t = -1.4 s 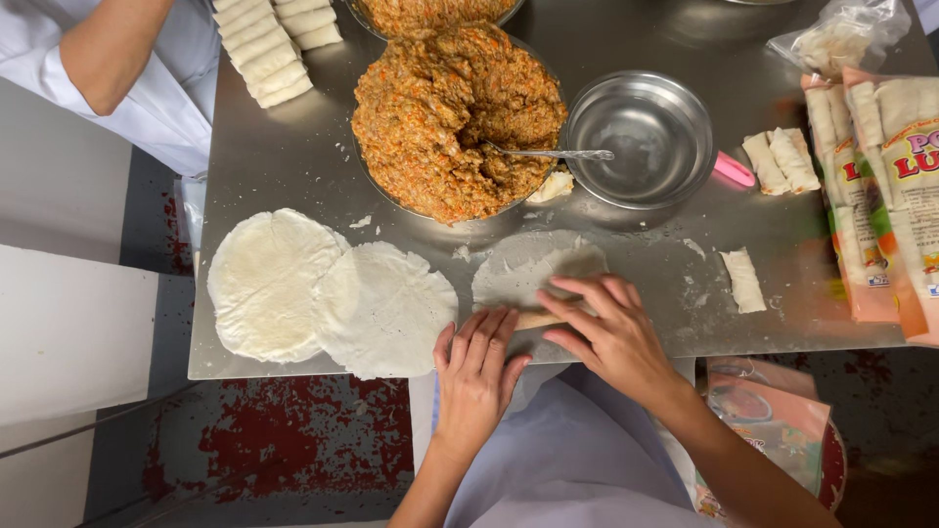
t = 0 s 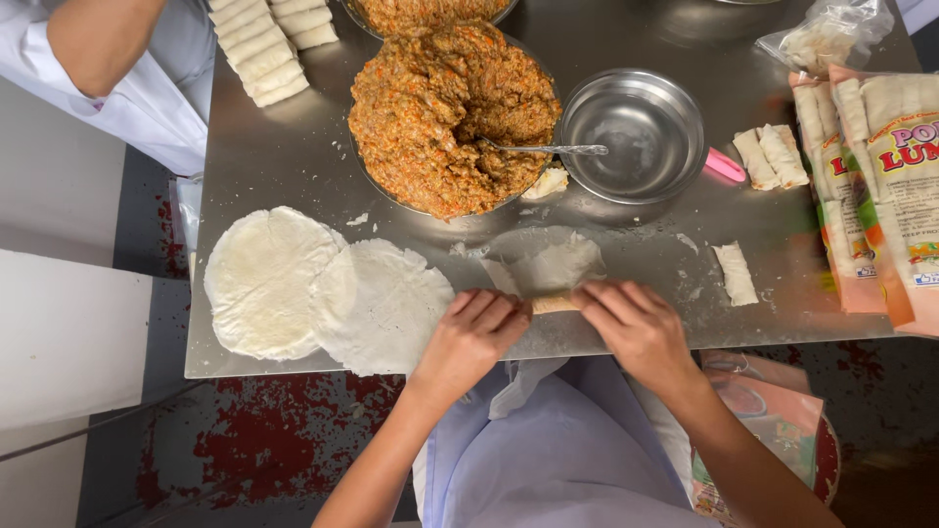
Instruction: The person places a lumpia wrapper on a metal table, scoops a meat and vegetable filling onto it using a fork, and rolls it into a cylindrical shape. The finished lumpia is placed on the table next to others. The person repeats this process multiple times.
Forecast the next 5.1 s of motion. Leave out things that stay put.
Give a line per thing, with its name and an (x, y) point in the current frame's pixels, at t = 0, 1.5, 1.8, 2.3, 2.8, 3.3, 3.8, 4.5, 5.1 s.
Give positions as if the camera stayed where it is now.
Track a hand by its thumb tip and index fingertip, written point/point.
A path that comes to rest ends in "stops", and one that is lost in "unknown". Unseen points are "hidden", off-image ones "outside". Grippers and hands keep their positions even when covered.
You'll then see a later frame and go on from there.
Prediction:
lumpia wrapper / rolled lumpia: (547, 289) (528, 276) (531, 275) (534, 284) (531, 284) (534, 273) (537, 268) (536, 261) (523, 265)
left hand: (507, 322)/(523, 306) (511, 326)/(535, 297) (514, 326)/(539, 297) (536, 309)/(538, 292) (534, 308)/(520, 284) (521, 289)/(523, 274) (511, 286)/(523, 255) (512, 301)/(522, 256) (511, 303)/(518, 265)
right hand: (590, 311)/(577, 292) (549, 306)/(543, 294) (551, 308)/(546, 294) (562, 307)/(554, 289) (557, 302)/(552, 276) (561, 282)/(554, 265) (555, 262)/(548, 254) (564, 267)/(548, 227) (518, 277)/(492, 242)

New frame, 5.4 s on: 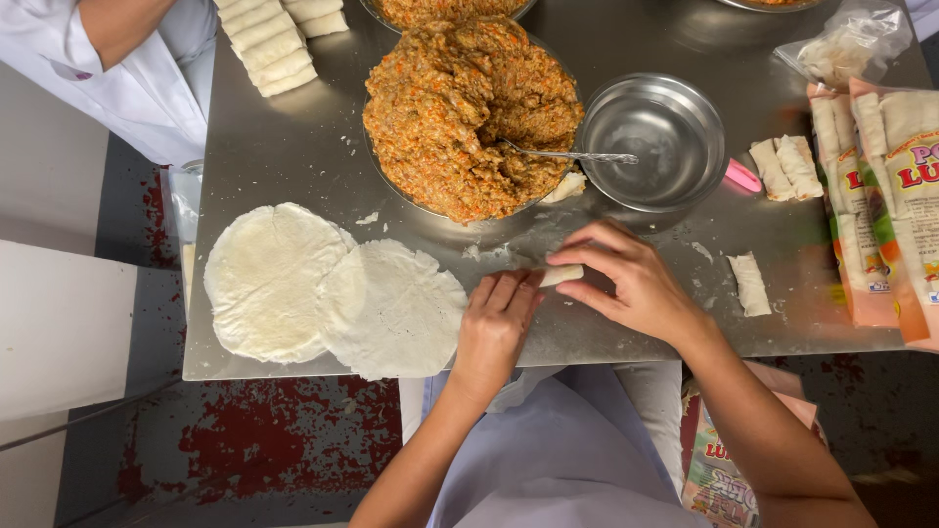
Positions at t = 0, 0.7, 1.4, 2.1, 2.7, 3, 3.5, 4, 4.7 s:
lumpia wrapper / rolled lumpia: (555, 274) (545, 267) (547, 256) (564, 286) (797, 264) (796, 269) (776, 279) stops
rolled lumpia: (748, 285) (748, 285) (748, 285) (748, 285) (748, 285) (748, 285) (742, 284) (723, 286) (803, 146)
left hand: (536, 300)/(538, 270) (533, 279)/(531, 257) (541, 277)/(535, 245) (567, 312)/(557, 267) (582, 341)/(586, 315) (558, 342)/(561, 316) (548, 343)/(550, 319) (545, 345)/(547, 322) (524, 352)/(525, 329)
right hand: (561, 290)/(552, 261) (566, 278)/(562, 254) (562, 261)/(562, 241) (596, 303)/(591, 275) (805, 290)/(828, 282) (789, 293)/(824, 274) (743, 296)/(776, 280) (728, 298)/(765, 265) (808, 154)/(835, 126)

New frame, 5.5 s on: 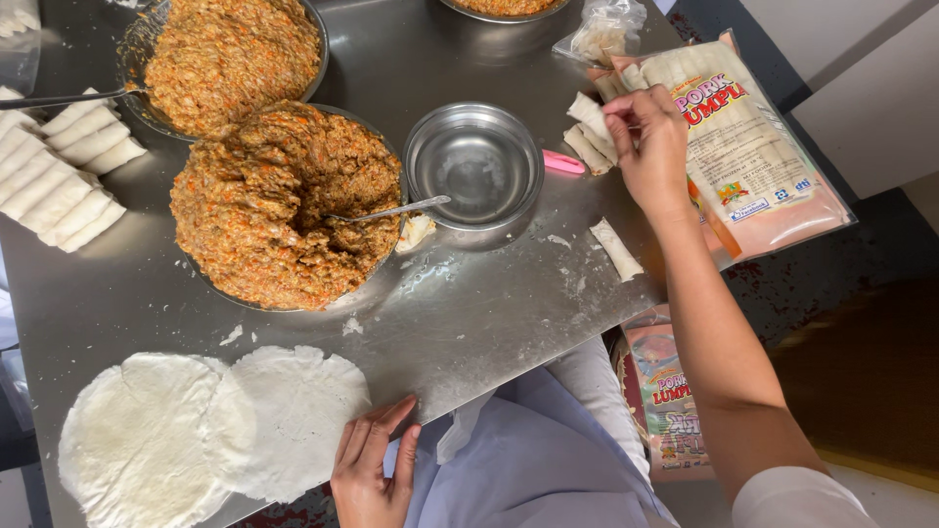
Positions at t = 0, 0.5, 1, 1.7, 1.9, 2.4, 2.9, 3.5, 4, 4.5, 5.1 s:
rolled lumpia: (591, 116) (602, 130) (604, 144) stops
lumpia wrapper / rolled lumpia: (296, 421) (296, 421) (296, 421) (277, 445) (298, 441) (474, 365) (510, 362) (439, 352) (445, 361) (443, 376) (434, 371)
left hand: (418, 423)/(408, 399) (404, 433)/(393, 409) (191, 489)/(162, 485) (223, 429)/(187, 429) (236, 429)/(219, 430) (429, 391)/(421, 385) (472, 347)/(461, 330) (439, 420)/(430, 411) (412, 443)/(376, 404) (410, 413)/(387, 377) (397, 415)/(380, 383)
right hand: (610, 120)/(609, 110) (614, 141)/(616, 128) (665, 225)/(636, 220) (457, 358)/(443, 355) (459, 364)/(447, 348) (501, 338)/(489, 308) (503, 346)/(483, 306) (515, 381)/(496, 365) (454, 257)/(453, 213) (414, 385)/(381, 328) (427, 360)/(409, 312)

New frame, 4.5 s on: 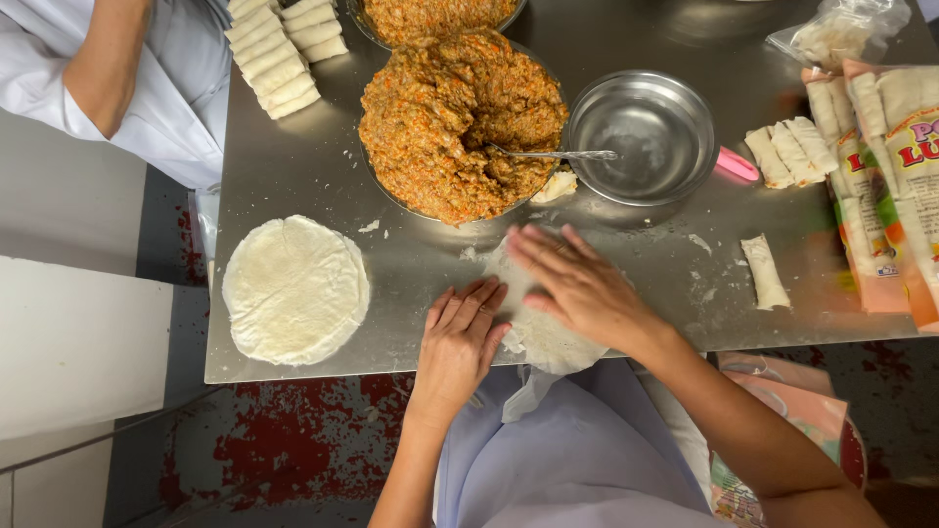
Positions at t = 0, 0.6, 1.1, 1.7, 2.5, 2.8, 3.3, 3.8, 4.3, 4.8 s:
metal fork: (555, 154) (555, 154) (555, 154) (540, 154) (558, 127) (572, 101) (572, 124) (619, 301) (627, 297) (611, 297)
left hand: (511, 324)/(503, 283) (498, 320)/(494, 286) (491, 317)/(488, 293) (499, 319)/(483, 284) (496, 315)/(484, 285) (494, 314)/(481, 286) (493, 316)/(480, 287) (560, 385)/(551, 356) (551, 370)/(560, 352) (547, 374)/(558, 356)
right hand: (520, 303)/(511, 240) (545, 283)/(545, 233) (528, 289)/(516, 250) (548, 161)/(544, 152) (564, 126)/(574, 122) (572, 106)/(597, 106) (568, 126)/(583, 121) (624, 299)/(635, 290) (648, 299)/(653, 286) (633, 299)/(638, 285)

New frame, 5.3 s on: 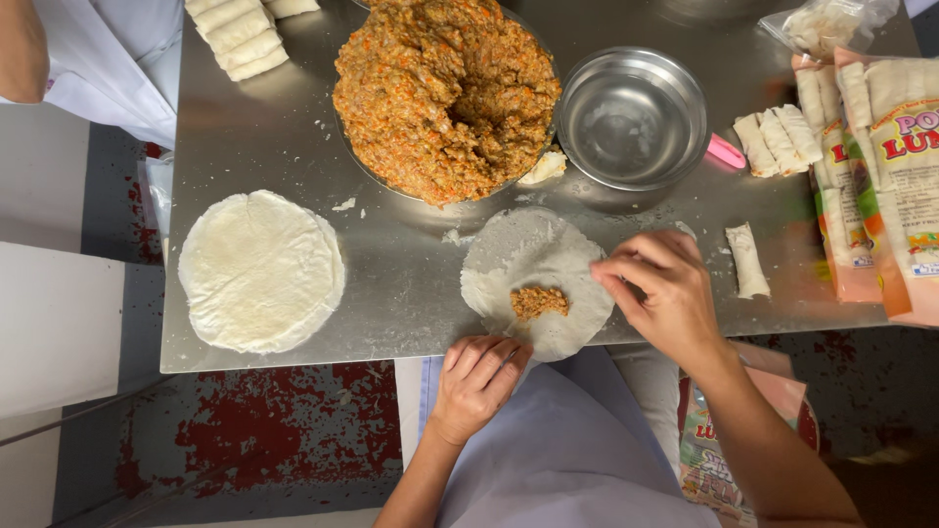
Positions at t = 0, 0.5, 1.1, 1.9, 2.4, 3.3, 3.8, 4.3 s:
metal fork: (599, 270) (609, 304) (508, 146) (545, 145) stops
left hand: (523, 357)/(527, 348) (525, 357)/(529, 351) (523, 287)/(517, 282) (535, 320)/(526, 296) (536, 304)/(524, 285) (513, 332)/(506, 286) (488, 309)/(490, 295) (540, 324)/(534, 295)
right hand: (597, 274)/(598, 268) (626, 306)/(629, 297) (542, 154)/(525, 134) (544, 324)/(547, 297) (543, 316)/(543, 293) (568, 321)/(565, 268) (592, 295)/(581, 278) (557, 299)/(555, 281)

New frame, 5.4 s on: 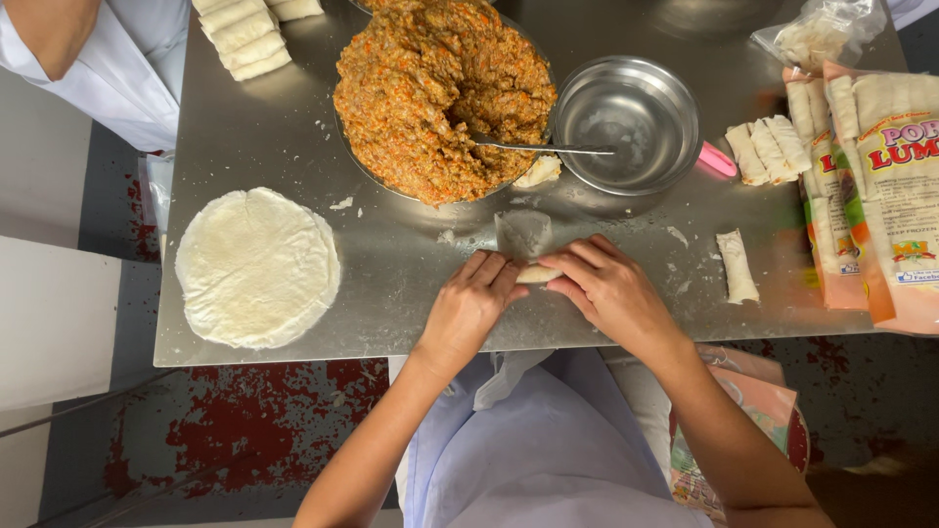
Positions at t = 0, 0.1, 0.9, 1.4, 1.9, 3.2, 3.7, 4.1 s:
lumpia wrapper / rolled lumpia: (531, 270) (534, 268) (532, 244) (526, 227) (581, 325) (753, 240) (754, 242) (734, 247)
left hand: (523, 292)/(515, 266) (519, 284)/(516, 262) (513, 261)/(514, 232) (508, 249)/(507, 219) (568, 332)/(577, 299) (547, 336)/(556, 304) (549, 339)/(555, 310) (620, 349)/(630, 302)
right hand: (548, 286)/(546, 260) (553, 279)/(547, 257) (542, 256)/(543, 232) (535, 231)/(531, 211) (606, 337)/(607, 315) (745, 260)/(768, 231) (745, 257)/(771, 235) (744, 257)/(756, 228)

